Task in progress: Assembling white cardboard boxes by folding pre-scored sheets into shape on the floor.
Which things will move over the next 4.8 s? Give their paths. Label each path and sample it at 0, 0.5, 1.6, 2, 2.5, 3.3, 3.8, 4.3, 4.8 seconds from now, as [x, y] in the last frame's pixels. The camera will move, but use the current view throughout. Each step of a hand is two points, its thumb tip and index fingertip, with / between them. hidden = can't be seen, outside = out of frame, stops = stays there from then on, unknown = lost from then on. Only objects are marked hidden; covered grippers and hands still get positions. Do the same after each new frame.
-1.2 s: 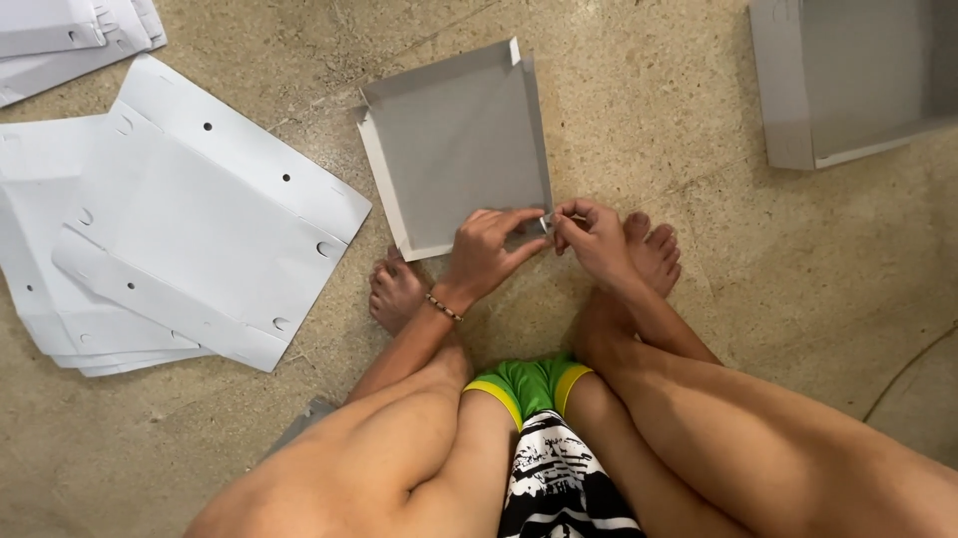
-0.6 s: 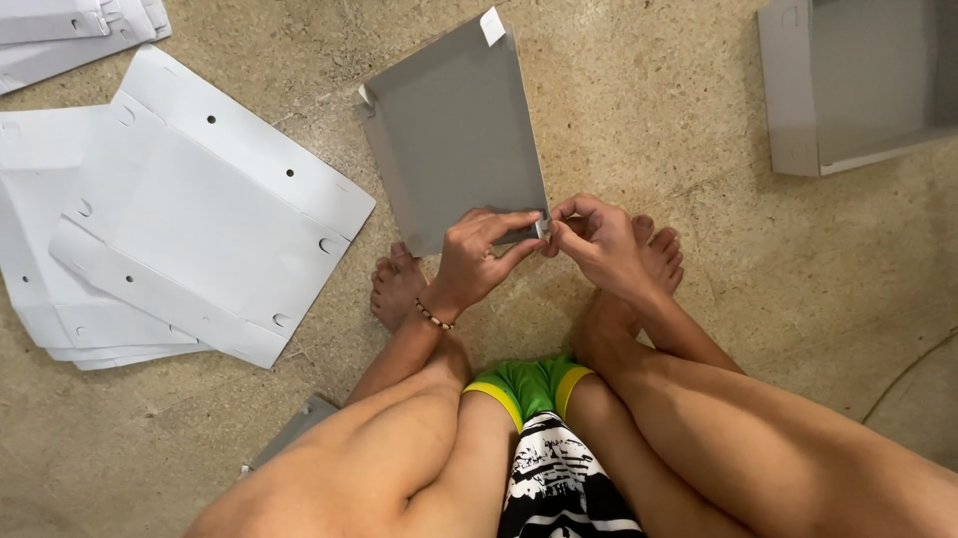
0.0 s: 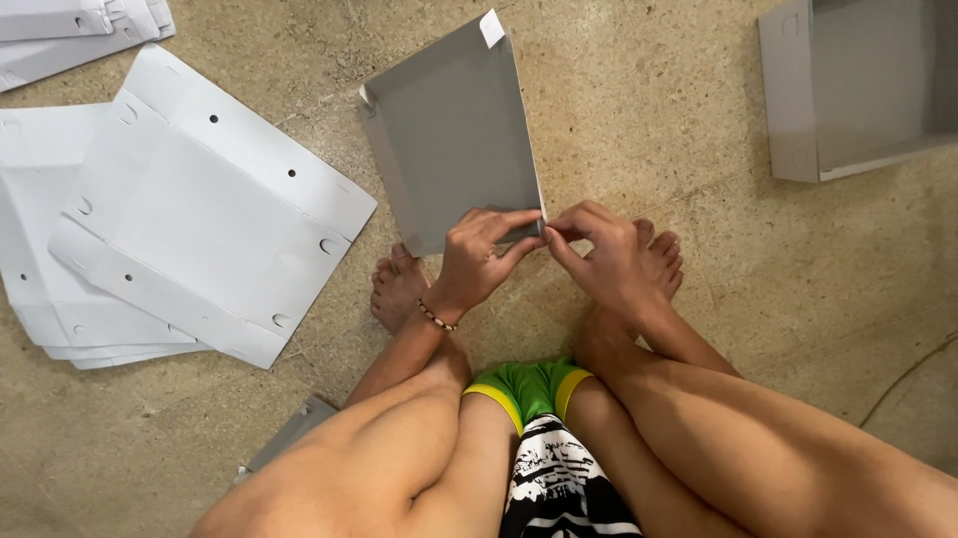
shallow grey and white cardboard box lid: [452, 142] [482, 117] [450, 118] [457, 113] [453, 111] [459, 111] [519, 141] [467, 158] [517, 160]
left hand: [536, 240]/[535, 214] [530, 231]/[533, 208] [490, 226]/[498, 213] [490, 226]/[500, 211] [490, 224]/[499, 207] [346, 166]/[332, 134] [514, 260]/[510, 256] [538, 240]/[532, 242] [554, 198]/[551, 204]
right hand: [548, 231]/[551, 223] [550, 245]/[536, 222] [576, 236]/[562, 230] [573, 237]/[561, 231] [574, 237]/[561, 230] [571, 232]/[559, 226] [576, 231]/[564, 224] [584, 225]/[577, 206] [555, 240]/[602, 146]

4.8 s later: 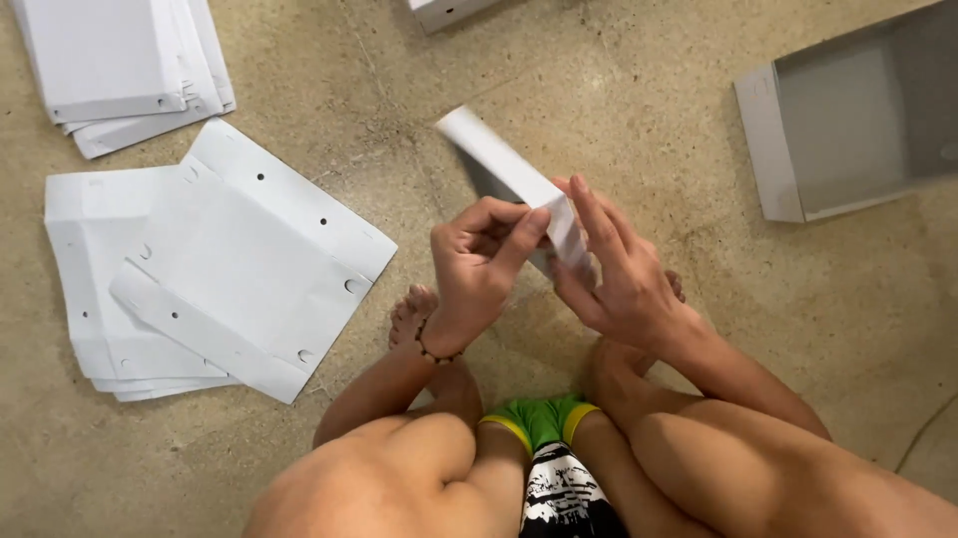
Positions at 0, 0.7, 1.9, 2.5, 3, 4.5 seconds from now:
shallow grey and white cardboard box lid: [513, 191] [502, 269] [492, 272] [479, 257] [437, 192] [479, 178]
left hand: [541, 217]/[540, 223] [536, 246]/[531, 247] [542, 261]/[530, 256] [527, 245]/[520, 237] [548, 254]/[526, 209] [520, 267]/[520, 267]
right hand: [548, 256]/[579, 176] [548, 251]/[549, 240] [552, 253]/[554, 245] [548, 258]/[537, 240] [537, 289]/[532, 213] [550, 277]/[540, 249]

